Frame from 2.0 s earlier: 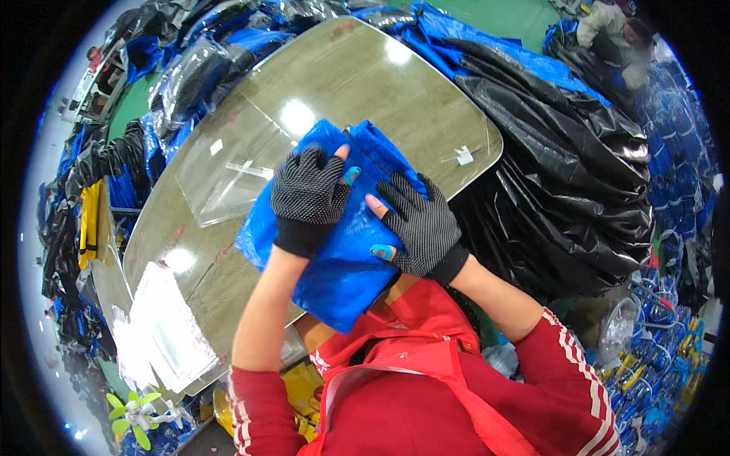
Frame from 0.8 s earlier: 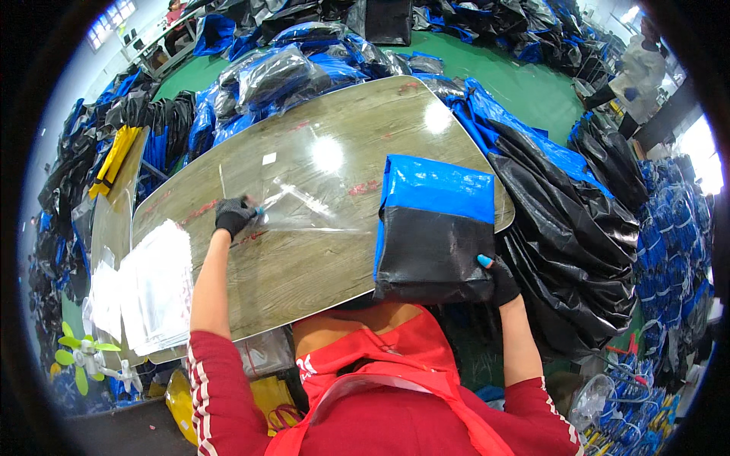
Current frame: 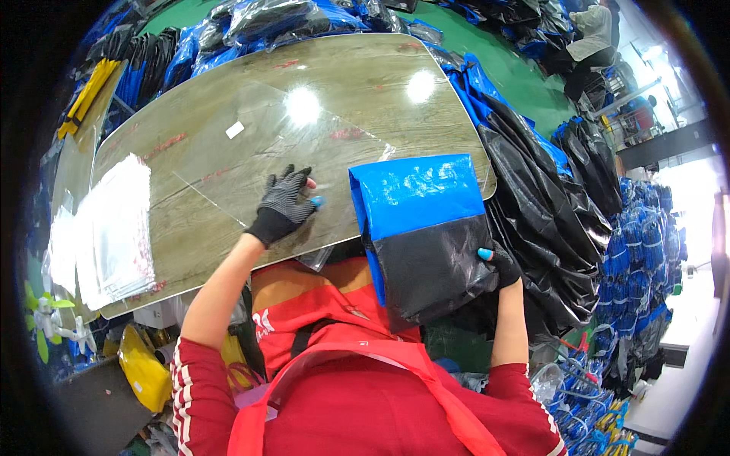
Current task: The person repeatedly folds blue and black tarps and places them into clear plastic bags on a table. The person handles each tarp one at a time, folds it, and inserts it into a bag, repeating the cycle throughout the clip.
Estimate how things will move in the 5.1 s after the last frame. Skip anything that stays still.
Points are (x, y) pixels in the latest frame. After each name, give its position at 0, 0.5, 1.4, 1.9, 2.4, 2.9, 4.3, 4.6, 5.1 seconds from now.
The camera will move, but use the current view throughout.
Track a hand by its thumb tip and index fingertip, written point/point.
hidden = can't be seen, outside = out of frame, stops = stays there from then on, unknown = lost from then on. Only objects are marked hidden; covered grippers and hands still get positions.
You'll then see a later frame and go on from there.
blue and black tarp bag: (422, 234) (426, 227) (314, 269) (316, 265) (306, 267) (310, 272) (328, 270) (327, 270) (330, 277)
clear plastic bag: (279, 165) (281, 167) (295, 165) (325, 150) (309, 158) (292, 164) (309, 162) (315, 171) (330, 189)
left hand: (315, 208)/(310, 177) (322, 194)/(314, 186) (273, 217)/(270, 214) (280, 228)/(279, 207) (234, 202)/(240, 196) (250, 221)/(242, 210) (247, 265)/(249, 255) (252, 267)/(252, 258) (261, 296)/(255, 280)
right hand: (491, 238)/(485, 227) (483, 238)/(475, 225) (373, 238)/(368, 233) (380, 203)/(375, 205) (366, 202)/(371, 204) (364, 200)/(366, 200) (395, 241)/(390, 235) (393, 254)/(391, 246) (402, 284)/(400, 270)

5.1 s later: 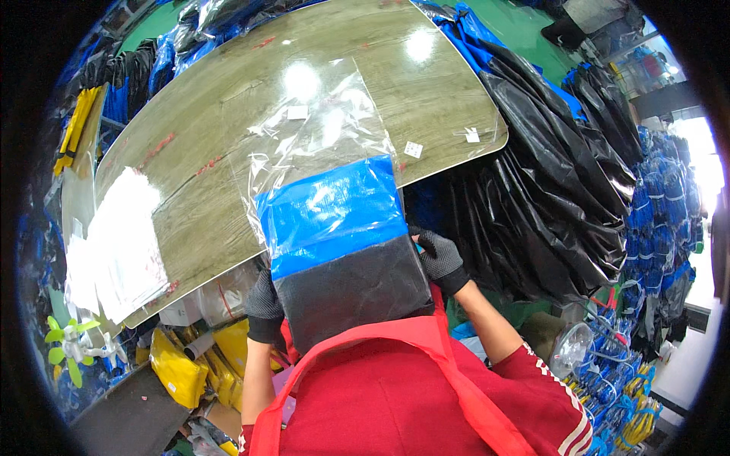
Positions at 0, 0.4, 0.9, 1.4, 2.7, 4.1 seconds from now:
blue and black tarp bag: (340, 251) (333, 260) (337, 246) (326, 244) (336, 168) (260, 79)
clear plastic bag: (319, 160) (315, 208) (314, 162) (312, 187) (307, 164) (265, 92)
left hand: (272, 279)/(265, 264) (286, 277)/(281, 255) (261, 251)/(262, 235) (243, 248)/(250, 238) (330, 216)/(325, 137) (136, 136)/(156, 107)
right hand: (417, 249)/(413, 235) (391, 271)/(385, 225) (390, 230)/(381, 213) (396, 226)/(382, 216) (367, 206)/(383, 147) (393, 14)/(391, 8)

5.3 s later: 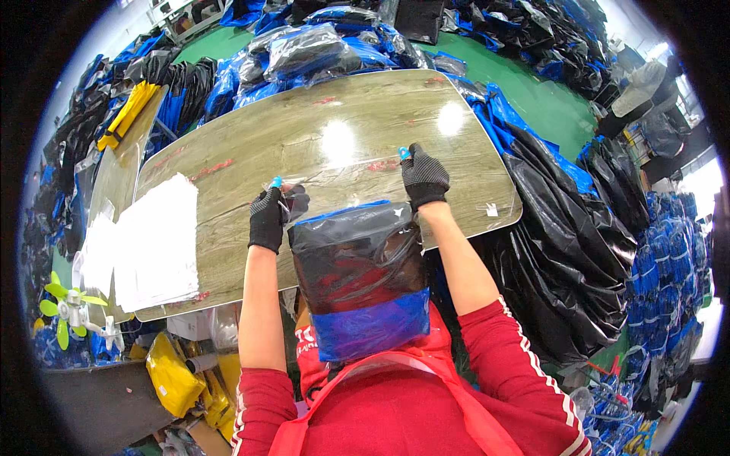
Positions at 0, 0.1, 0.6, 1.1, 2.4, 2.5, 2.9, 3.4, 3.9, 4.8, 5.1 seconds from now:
blue and black tarp bag: (363, 279) (360, 278) (353, 279) (352, 280) (371, 273) (383, 282) (368, 259) hidden hidden hidden hidden
clear plastic bag: (359, 260) (357, 260) (348, 265) (349, 267) (370, 266) (382, 277) (369, 248) hidden hidden hidden hidden
blue and black tarp bag: hidden hidden hidden hidden hidden (566, 189) (565, 175) (471, 153) (386, 233) (374, 192) (391, 197)
left hand: (277, 180)/(291, 188) (272, 181)/(287, 186) (289, 197)/(295, 189) (285, 198)/(294, 193) (264, 250)/(281, 232) (304, 234)/(307, 209) (292, 220)/(292, 205) (224, 112)/(247, 119) (159, 202)/(176, 193) (402, 214)/(405, 176) (407, 203)/(401, 170)
right hand: (401, 154)/(409, 150) (385, 151)/(387, 139) (297, 193)/(298, 183) (299, 190)/(298, 184) (427, 231)/(411, 211) (387, 231)/(377, 198) (547, 154)/(553, 153) (494, 339)/(485, 323) (523, 186)/(532, 185) (481, 122)/(490, 113) (492, 214)/(508, 216)

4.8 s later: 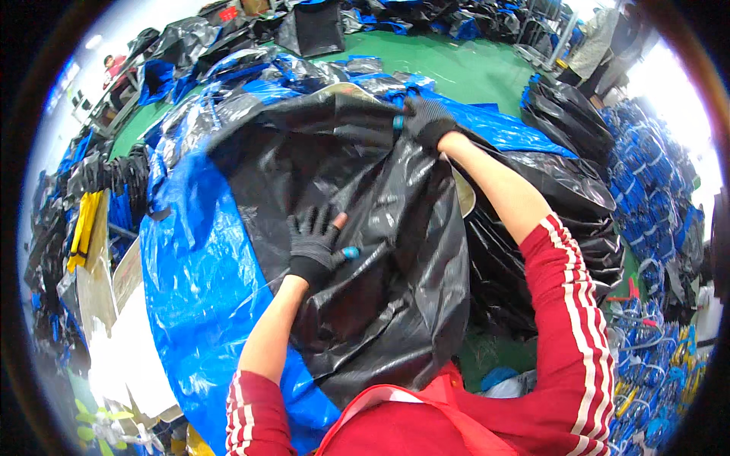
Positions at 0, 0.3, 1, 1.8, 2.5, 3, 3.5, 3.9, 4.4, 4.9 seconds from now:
blue and black tarp bag: (297, 262) (315, 259) (304, 277) (280, 291) (288, 248) (268, 235) (277, 281) (304, 269) (322, 273) (397, 230)
left hand: (351, 250)/(340, 211) (354, 236)/(336, 203) (368, 236)/(357, 204) (195, 413)/(194, 412) (320, 243)/(310, 206) (283, 247)/(277, 215) (290, 317)/(272, 295) (150, 341)/(136, 332) (302, 366)/(293, 334) (338, 261)/(330, 234)
right hand: (396, 123)/(404, 109) (437, 220)/(460, 211) (405, 182)/(402, 156) (398, 165)/(405, 135) (289, 195)/(287, 177) (334, 194)/(280, 175) (434, 255)/(398, 267) (434, 252)/(410, 257) (357, 226)/(344, 182) (451, 157)/(442, 127)

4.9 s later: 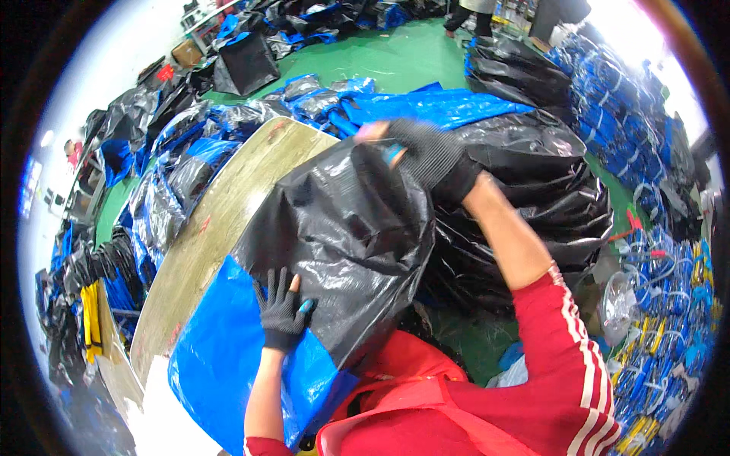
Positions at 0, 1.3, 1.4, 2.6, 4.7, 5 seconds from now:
blue and black tarp bag: (302, 285) (315, 289) (314, 291) (299, 324) (263, 332) (267, 339)
left hand: (310, 297)/(295, 273) (360, 245)/(356, 214) (359, 247)/(358, 216) outside (306, 258)/(321, 243) (328, 367)/(320, 340)
right hand: (371, 171)/(350, 145) (422, 273)/(401, 258) (418, 271)/(408, 256) (346, 199)/(360, 186) (319, 288)/(301, 260) (310, 329)/(280, 315)

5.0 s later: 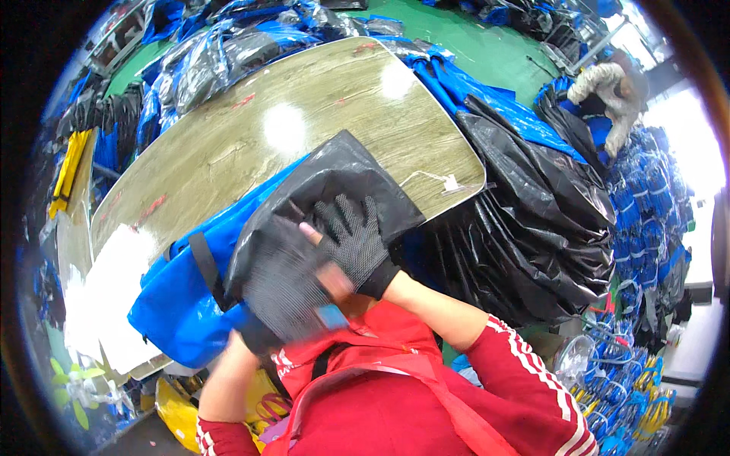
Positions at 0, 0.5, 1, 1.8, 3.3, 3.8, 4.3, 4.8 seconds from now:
blue and black tarp bag: (274, 245) (275, 243) (266, 244) (270, 256) (331, 201) (344, 200) (334, 235) (275, 334)
clear plastic bag: hidden hidden hidden hidden (126, 308) (128, 305) (194, 274) (185, 255)
left hand: (330, 302)/(335, 269) (265, 249)/(241, 220) (253, 252)/(245, 222) (160, 309)/(166, 294) (295, 252)/(285, 244) (134, 284)/(131, 282) (239, 251)/(237, 250) (244, 300)/(237, 295)
right hand: (324, 253)/(303, 224) (310, 234)/(303, 197) (270, 231)/(259, 201) (270, 270)/(257, 239) (382, 214)/(377, 198) (393, 209)/(387, 198) (395, 216)/(383, 196) (305, 222)/(308, 233)

